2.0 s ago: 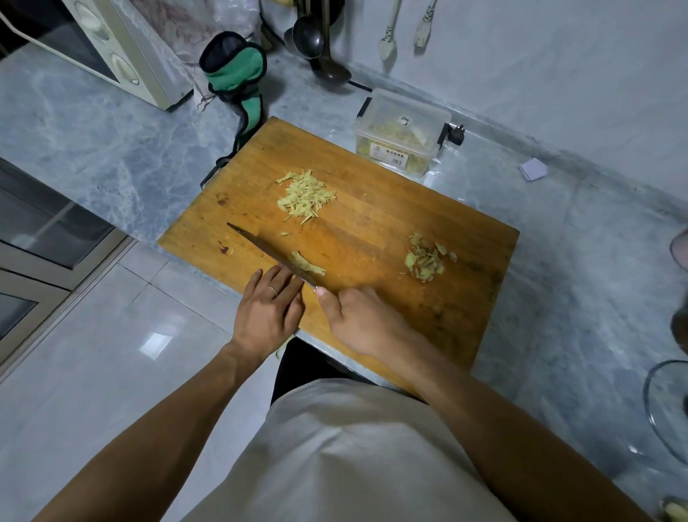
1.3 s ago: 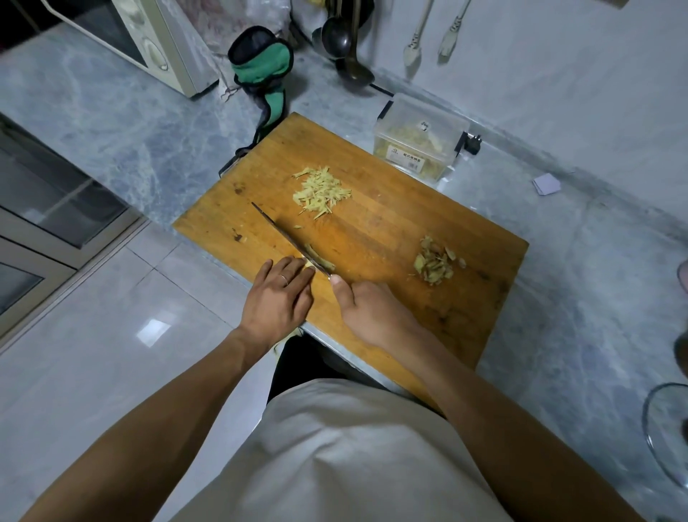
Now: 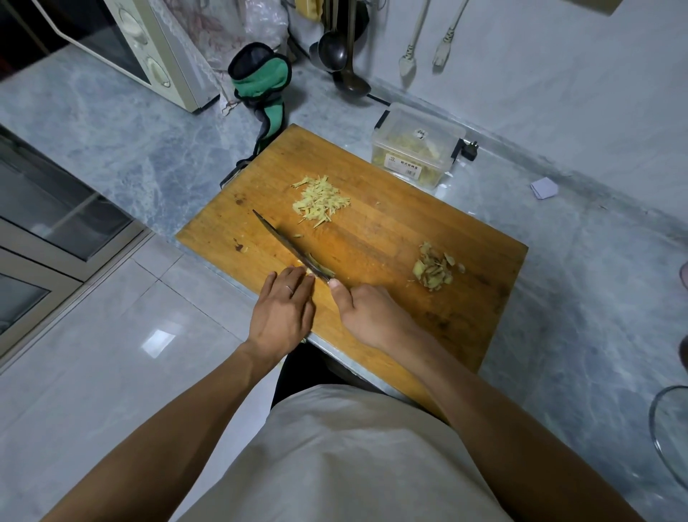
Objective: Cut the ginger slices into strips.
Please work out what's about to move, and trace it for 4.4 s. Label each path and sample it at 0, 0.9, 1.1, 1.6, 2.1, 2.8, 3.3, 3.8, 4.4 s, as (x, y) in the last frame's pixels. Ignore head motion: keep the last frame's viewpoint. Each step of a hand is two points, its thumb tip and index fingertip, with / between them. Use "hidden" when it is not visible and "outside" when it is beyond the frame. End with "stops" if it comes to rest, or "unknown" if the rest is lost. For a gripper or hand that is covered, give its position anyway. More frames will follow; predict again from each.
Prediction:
cleaver with black striped blade: (301, 254) (301, 273) (297, 269) (297, 267) (293, 266) (292, 267) (321, 271) (359, 273) (365, 262)
small bunch of ginger slices: (316, 268) (316, 266) (316, 266) (317, 267) (316, 266) (315, 268) (327, 261) (349, 243) hidden
left hand: (305, 297)/(307, 281) (304, 304)/(303, 306) (306, 302)/(307, 298) (305, 305)/(310, 288) (304, 305)/(309, 293) (305, 307)/(307, 305) (260, 273)/(270, 258) (307, 249)/(318, 235) (306, 195)/(306, 196)
right hand: (330, 277)/(350, 323) (324, 295)/(345, 325) (327, 292)/(351, 325) (328, 289)/(353, 327) (322, 290)/(349, 326) (323, 288)/(347, 327) (351, 297)/(382, 316) (374, 302)/(406, 302) (389, 297)/(416, 295)

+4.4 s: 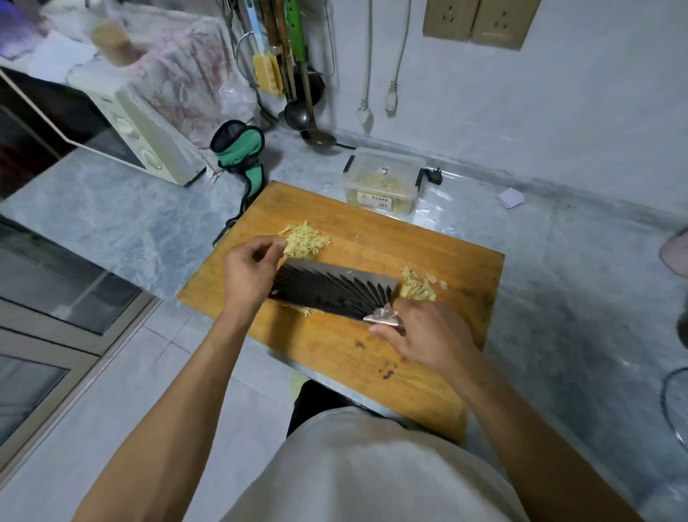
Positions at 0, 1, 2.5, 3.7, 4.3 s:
cleaver with black striped blade: (344, 293) (345, 250) (259, 289) (306, 229) (304, 202)
left hand: (282, 241)/(284, 243) (298, 280)/(303, 276) (207, 292)/(212, 283) (234, 253)/(236, 242) (272, 265)/(285, 235)
right hand: (370, 322)/(398, 317) (360, 277)/(381, 304) (286, 282)/(295, 316) (334, 223)/(353, 261) (331, 199)/(329, 241)

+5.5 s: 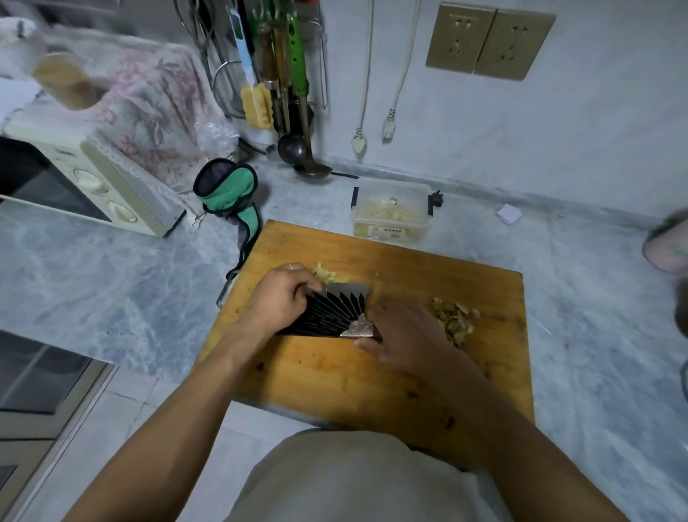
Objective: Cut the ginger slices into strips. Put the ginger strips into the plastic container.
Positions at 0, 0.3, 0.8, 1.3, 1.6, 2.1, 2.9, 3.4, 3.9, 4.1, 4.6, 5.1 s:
cleaver with black striped blade: (328, 313) (330, 317) (331, 317) (342, 313) (374, 269) (355, 277) (357, 256) (349, 262) (372, 309) (386, 313) (408, 348) (411, 323)
pile of ginger strips: (326, 277) (332, 279) (330, 277) (327, 279) (324, 290) (327, 288) (322, 290) (315, 294) stops
left hand: (289, 291)/(318, 286) (293, 297)/(325, 280) (299, 295)/(327, 287) (297, 267)/(309, 258) (297, 272)/(303, 260) (312, 278)/(293, 269) (292, 267)/(289, 260) (277, 284)/(279, 276) (322, 315)/(333, 308) (337, 329)/(350, 321) (350, 352)/(362, 343) (350, 340)/(362, 332)
right hand: (351, 333)/(365, 315) (352, 340)/(370, 325) (351, 340)/(369, 322) (364, 340)/(382, 335) (391, 304)/(406, 330) (371, 308)/(381, 334) (375, 287)/(389, 318) (374, 291)/(384, 323) (388, 348)/(401, 347) (404, 348)/(411, 373) (434, 366)/(419, 400) (418, 365)/(423, 390)

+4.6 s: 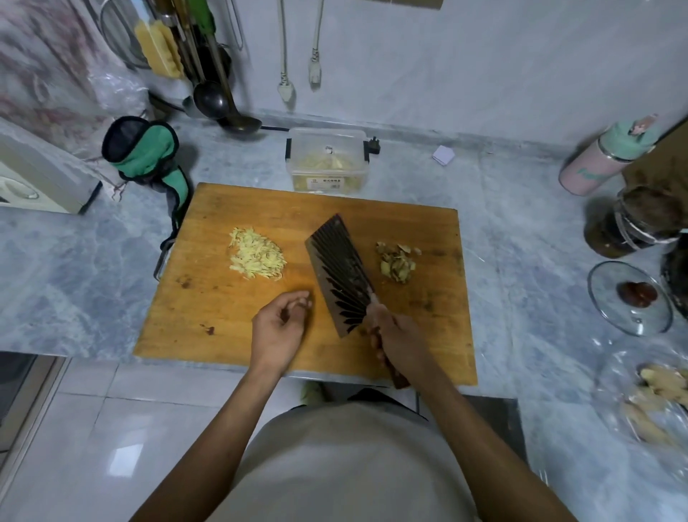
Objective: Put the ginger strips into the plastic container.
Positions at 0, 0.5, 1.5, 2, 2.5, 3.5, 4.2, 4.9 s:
cleaver with black striped blade: (346, 284) (342, 262) (315, 232) stops
clear plastic container: (328, 168) (328, 168) (328, 168) (327, 167) (312, 184) (246, 248) (241, 239) (179, 233)
clear plastic lid: (328, 150) (328, 150) (328, 150) (327, 148) (313, 170) (241, 240) (129, 197) (49, 278)
left hand: (299, 302)/(310, 292) (296, 290)/(306, 281) (264, 216)/(273, 212) (293, 157)/(288, 178) (258, 172)/(257, 184) (171, 230)/(182, 226) (156, 216)/(122, 176) (90, 270)/(52, 267)
right hand: (377, 301)/(367, 334) (362, 303)/(370, 324) (332, 252)/(343, 264) (348, 189)/(356, 206) (359, 162)/(365, 184) (292, 212)/(294, 243) (294, 212)/(268, 234) (210, 201)/(204, 222)

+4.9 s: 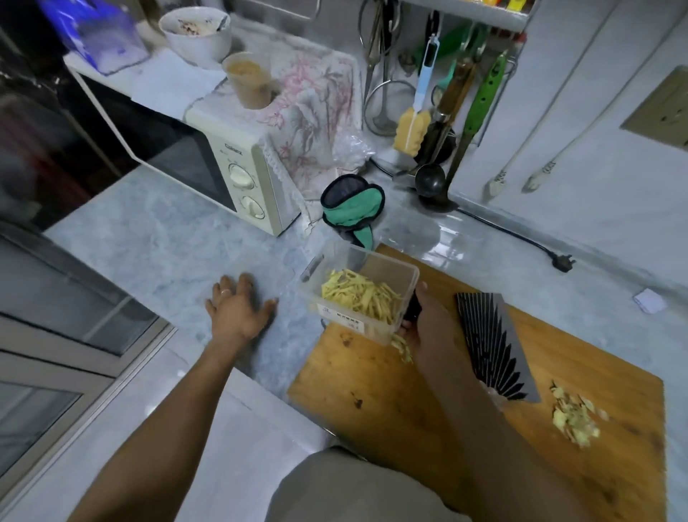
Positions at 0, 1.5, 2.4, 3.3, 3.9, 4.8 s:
cleaver with black striped blade: (497, 355) (497, 355) (498, 357) (506, 388) (459, 353) (343, 274)
clear plastic container: (359, 293) (293, 290) (299, 301) stops
clear plastic lid: (243, 288) (231, 276) stops
pile of ginger strips: (401, 346) (401, 346) (401, 346) (413, 339) (417, 324) (324, 262)
left hand: (277, 297)/(248, 280) (270, 303)/(255, 315) (405, 343)/(408, 340) (437, 317)/(414, 296) (440, 313)/(431, 308) (328, 255)/(329, 254)
right hand: (412, 284)/(393, 297) (400, 308)/(390, 326) (478, 422)/(509, 411) (522, 445)/(504, 470) (459, 393)/(453, 406) (351, 311)/(355, 344)

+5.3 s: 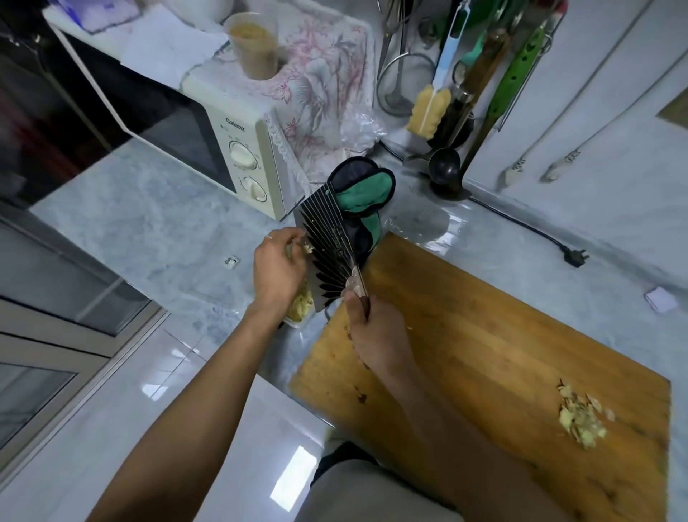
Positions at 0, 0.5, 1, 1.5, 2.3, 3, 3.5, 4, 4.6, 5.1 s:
cleaver with black striped blade: (334, 256) (330, 258) (328, 258) (338, 259) (432, 287) (449, 335) (440, 326) (363, 266) (345, 257) (349, 259)
pile of ginger strips: (306, 251) (304, 292) stops
left hand: (294, 242)/(303, 232) (299, 271)/(320, 245) (282, 280)/(300, 267) (305, 280)/(322, 259) (364, 295)/(365, 289) (394, 304)/(372, 283) (411, 289)/(398, 272) (331, 233)/(331, 222) (282, 289)/(306, 259) (301, 264)/(305, 269)
right hand: (347, 291)/(354, 317) (348, 293)/(349, 313) (349, 294)/(357, 319) (361, 293)/(371, 320) (460, 328)/(449, 373) (472, 374)/(459, 420) (454, 365)/(451, 408) (390, 294)/(393, 332) (374, 276)/(383, 323) (380, 283)/(386, 326)

